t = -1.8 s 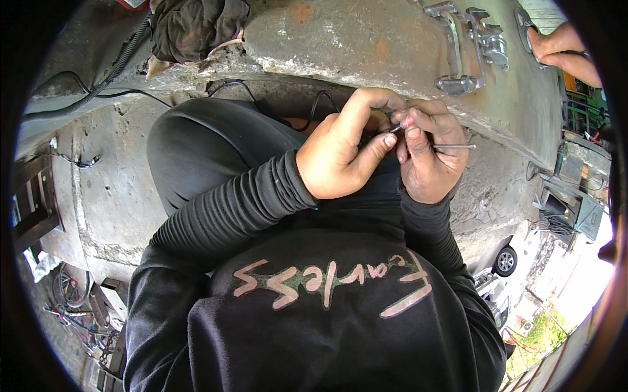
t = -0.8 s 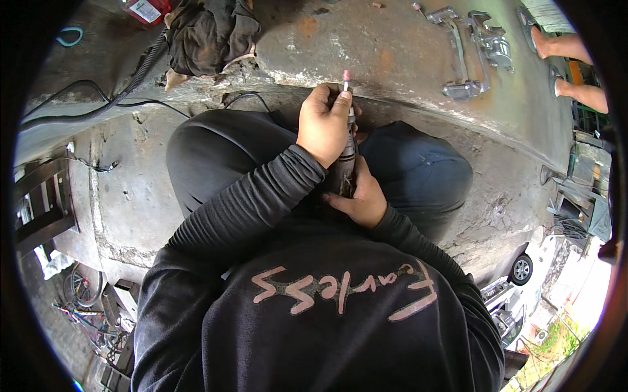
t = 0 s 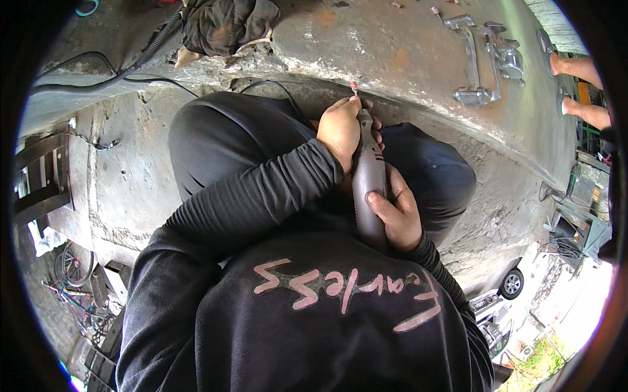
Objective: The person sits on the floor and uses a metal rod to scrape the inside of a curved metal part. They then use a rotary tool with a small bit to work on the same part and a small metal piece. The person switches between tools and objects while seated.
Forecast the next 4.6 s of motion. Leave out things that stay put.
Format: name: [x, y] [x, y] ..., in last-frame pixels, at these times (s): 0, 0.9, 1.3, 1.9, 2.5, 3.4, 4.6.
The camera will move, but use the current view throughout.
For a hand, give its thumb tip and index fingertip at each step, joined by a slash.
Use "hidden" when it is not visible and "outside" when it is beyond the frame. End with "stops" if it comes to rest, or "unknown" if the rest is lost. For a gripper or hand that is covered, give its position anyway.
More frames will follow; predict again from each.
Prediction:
gray rotary tool with pink grinding bit: [369, 176] [357, 171] [354, 170] [371, 164] [415, 156] [424, 171] [421, 178]
small red-handled screwdriver: hidden hidden hidden [389, 225] [511, 141] [500, 152] [536, 128]
left hand: [354, 99]/[369, 106] [357, 94]/[369, 106] [355, 95]/[366, 105] [370, 62]/[390, 52] [415, 157]/[439, 135] [417, 180]/[437, 164] [406, 187]/[431, 173]
right hand: [369, 196]/[368, 166] [356, 183]/[357, 158] [352, 180]/[354, 155] [396, 196]/[388, 144] [509, 160]/[496, 131] [493, 161]/[494, 146] [479, 192]/[479, 168]

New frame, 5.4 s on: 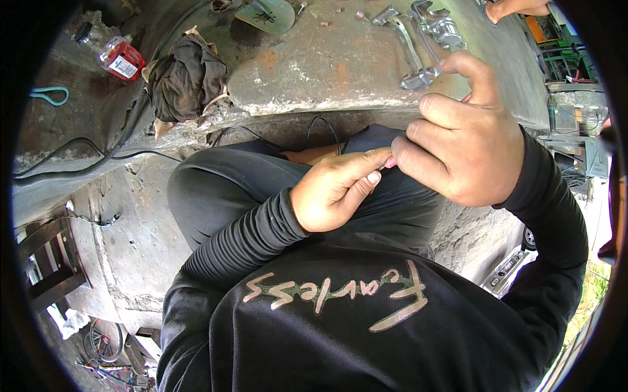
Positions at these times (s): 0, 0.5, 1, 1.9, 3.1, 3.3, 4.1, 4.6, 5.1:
gray rotary tool with pink grinding bit: [384, 168] [385, 169] [385, 166] [386, 170] [314, 160] [315, 139] [361, 158] [387, 170] [418, 171]
small red-handled screwdriver: hidden hidden [443, 93] hidden [345, 39] [335, 41] [350, 46] stops
left hand: [375, 178]/[393, 157] [377, 179]/[393, 159] [378, 177]/[393, 158] [381, 180]/[395, 160] [285, 85]/[295, 66] [262, 66]/[271, 53] [242, 95]/[232, 78] [155, 134]/[157, 121] [392, 71]/[383, 55]
right hand: [426, 161]/[418, 146] [421, 162]/[420, 151] [425, 164]/[420, 150] [423, 174]/[421, 160] [353, 53]/[337, 38] [342, 45]/[332, 28] [377, 142]/[345, 137] [412, 144]/[375, 153] [445, 151]/[415, 147]

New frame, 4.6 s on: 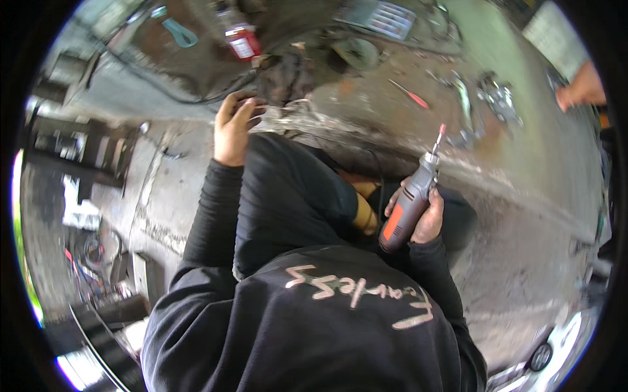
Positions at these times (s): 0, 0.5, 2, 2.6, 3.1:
gray rotary tool with pink grinding bit: [409, 204] [439, 219] [431, 213] [344, 203] [339, 201]
curved metal caliper bracket: [464, 106] [464, 106] [358, 110] [246, 169] [248, 172]
left hand: [249, 100]/[254, 94] [436, 120]/[435, 108] [350, 75]/[356, 98] [239, 154]/[252, 161] [234, 150]/[245, 152]
right hand: [437, 187]/[404, 186] [470, 210]/[442, 196] [460, 194]/[427, 187] [341, 189]/[333, 179] [331, 185]/[327, 173]

